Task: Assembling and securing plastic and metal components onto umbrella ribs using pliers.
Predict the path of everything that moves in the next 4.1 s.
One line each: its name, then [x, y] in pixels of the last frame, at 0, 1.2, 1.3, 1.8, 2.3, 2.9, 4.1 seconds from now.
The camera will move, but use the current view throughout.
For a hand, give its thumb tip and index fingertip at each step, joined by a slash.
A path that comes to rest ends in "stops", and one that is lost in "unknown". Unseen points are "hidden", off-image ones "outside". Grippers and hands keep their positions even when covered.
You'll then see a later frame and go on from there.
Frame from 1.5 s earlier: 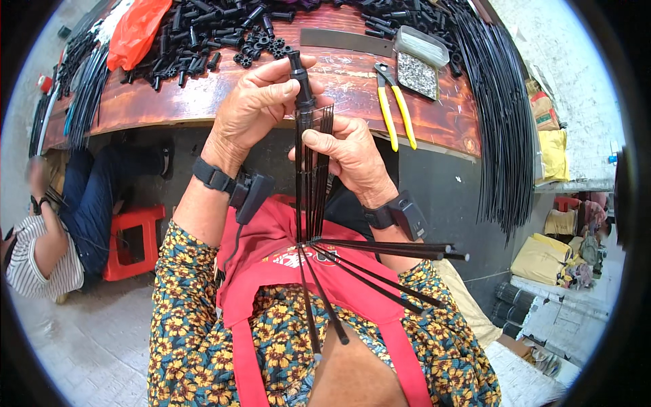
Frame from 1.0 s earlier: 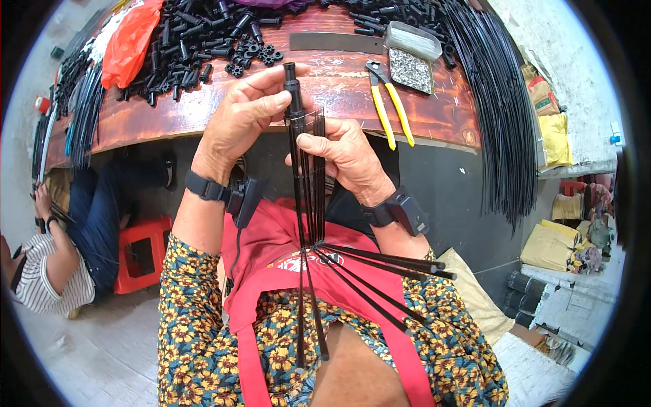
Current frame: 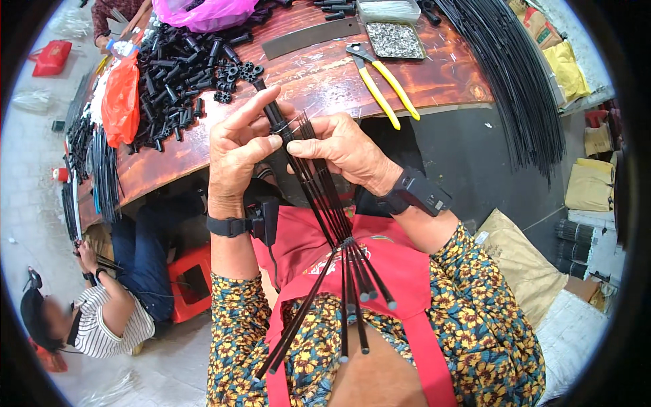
black umbrella rib assembly: [323, 201] [320, 202] [319, 201] [318, 202] [313, 197] [314, 176] [266, 190]
left hand: [276, 142]/[275, 89] [267, 154]/[248, 91] [264, 157]/[247, 93] [264, 162]/[238, 97] [269, 155]/[240, 100] [202, 197]/[191, 129] [229, 142]/[223, 137]
right hand: [292, 147]/[284, 143] [288, 155]/[281, 155] [288, 158]/[281, 158] [283, 162]/[273, 157] [288, 155]/[281, 155] [294, 142]/[287, 143] [251, 163]/[248, 140]

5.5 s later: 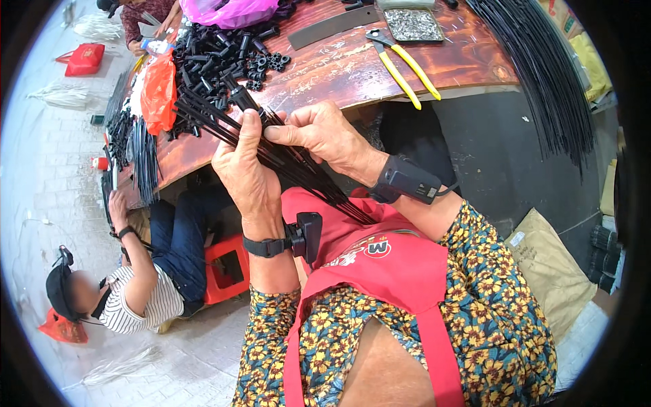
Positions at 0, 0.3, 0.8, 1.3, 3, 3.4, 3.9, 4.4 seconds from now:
black umbrella rib assembly: [285, 163] [287, 159] [282, 152] [274, 154] [278, 154] [279, 155] [279, 156] [271, 147]
left hand: [247, 115]/[256, 110] [241, 114]/[252, 108] [245, 105]/[254, 104] [237, 114]/[245, 107] [240, 109]/[244, 106] [237, 109]/[247, 102] [234, 114]/[245, 109] [222, 118]/[245, 104]
right hand: [268, 132]/[286, 148] [264, 129]/[281, 145] [269, 124]/[284, 137] [263, 126]/[278, 137] [262, 129]/[283, 140] [263, 126]/[284, 138] [263, 132]/[272, 132] [261, 126]/[269, 128]

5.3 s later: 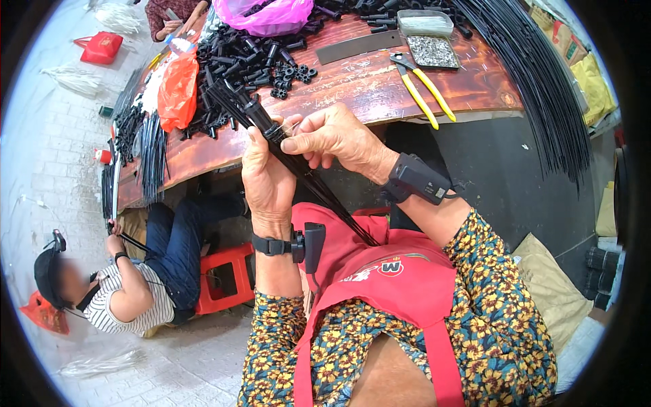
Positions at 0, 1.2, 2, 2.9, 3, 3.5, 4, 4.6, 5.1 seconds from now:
yellow-handled pliers: [418, 84] [418, 84] [418, 84] [418, 84] [418, 84] [414, 82] [395, 121] [336, 135] [367, 157]
left hand: [247, 131]/[276, 117] [254, 154]/[281, 124] [254, 153]/[282, 125] [251, 149]/[283, 118] [256, 148]/[288, 117] [242, 149]/[290, 151] [232, 143]/[291, 123] [243, 137]/[309, 115] [318, 150]/[320, 120]
right hand: [286, 146]/[301, 149] [289, 162]/[295, 142] [299, 145]/[301, 157] [301, 147]/[306, 146] [301, 144]/[304, 154] [404, 99]/[435, 88] [389, 150]/[382, 144] [360, 139]/[346, 107] [396, 202]/[374, 189]

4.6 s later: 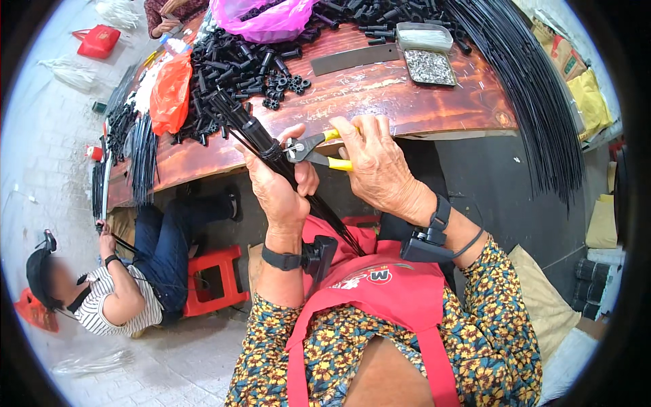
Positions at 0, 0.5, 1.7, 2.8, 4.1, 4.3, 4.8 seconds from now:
black umbrella rib assembly: [282, 166] [292, 171] [296, 167] [297, 171] [281, 174] stops
yellow-handled pliers: [328, 150] [357, 174] [359, 148] [358, 145] [327, 132] [328, 133] [324, 151]
left hand: [235, 147]/[302, 127] [309, 165]/[312, 134] [329, 162]/[328, 140] [247, 146]/[329, 132] [233, 170]/[295, 125] [234, 172]/[297, 127] [235, 168]/[290, 128]
right hand: [350, 152]/[339, 120] [383, 218]/[363, 203] [375, 172]/[371, 131] [390, 148]/[391, 135] [357, 122]/[332, 91] [355, 121]/[337, 92] [338, 164]/[333, 136]

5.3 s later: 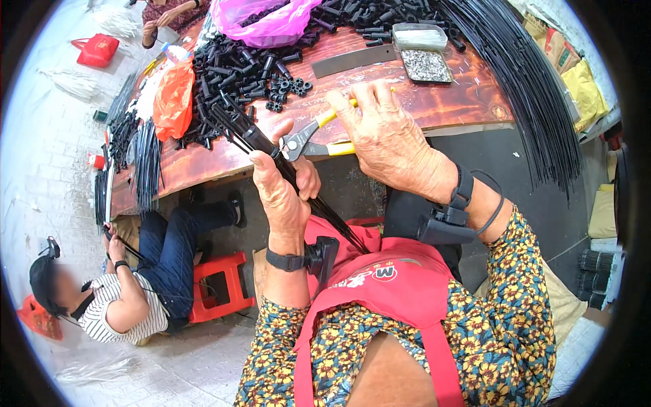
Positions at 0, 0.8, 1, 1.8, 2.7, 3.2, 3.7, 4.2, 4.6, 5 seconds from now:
black umbrella rib assembly: [283, 168] [280, 169] [280, 169] [285, 169] [289, 179] [288, 174] [294, 170] [297, 175] [295, 169] [293, 170]
yellow-handled pliers: [325, 134] [323, 145] [323, 144] [333, 130] [356, 171] [358, 167] [362, 152] [361, 158] [346, 149] [344, 150]
left hand: [245, 158]/[289, 124] [241, 158]/[285, 128] [240, 159]/[287, 126] [249, 165]/[290, 123] [317, 177]/[317, 150] [318, 179]/[320, 144] [325, 176]/[324, 138] [244, 161]/[325, 136] [246, 151]/[318, 128] [241, 153]/[313, 126]
right hand: [357, 137]/[339, 98] [354, 153]/[344, 114] [353, 149]/[340, 115] [361, 125]/[352, 110] [386, 209]/[366, 178] [387, 205]/[372, 173] [398, 165]/[396, 132] [379, 179]/[376, 167] [374, 166]/[358, 134] [367, 157]/[364, 122]

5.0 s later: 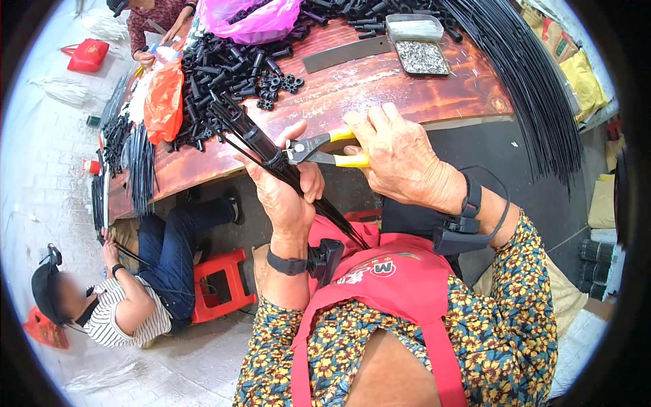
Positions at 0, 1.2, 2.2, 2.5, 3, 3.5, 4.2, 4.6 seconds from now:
black umbrella rib assembly: [284, 171] [265, 174] [275, 167] [283, 164] [274, 174] [275, 169] [278, 171] [280, 170]
yellow-handled pliers: [336, 148] [409, 43] [408, 50] [350, 81] [338, 94] [303, 103] [315, 107] [317, 111]
left hand: [231, 156]/[303, 125] [209, 169]/[260, 138] [231, 154]/[270, 112] [315, 149]/[294, 116] [304, 161]/[285, 128] [304, 161]/[289, 124] [228, 159]/[283, 136] [226, 157]/[282, 139]
right hand: [360, 153]/[355, 118] [426, 48]/[419, 45] [392, 87]/[390, 76] [324, 125]/[319, 114] [308, 150]/[304, 131] [309, 157]/[297, 146] [278, 141]/[275, 129] [283, 143]/[279, 135]

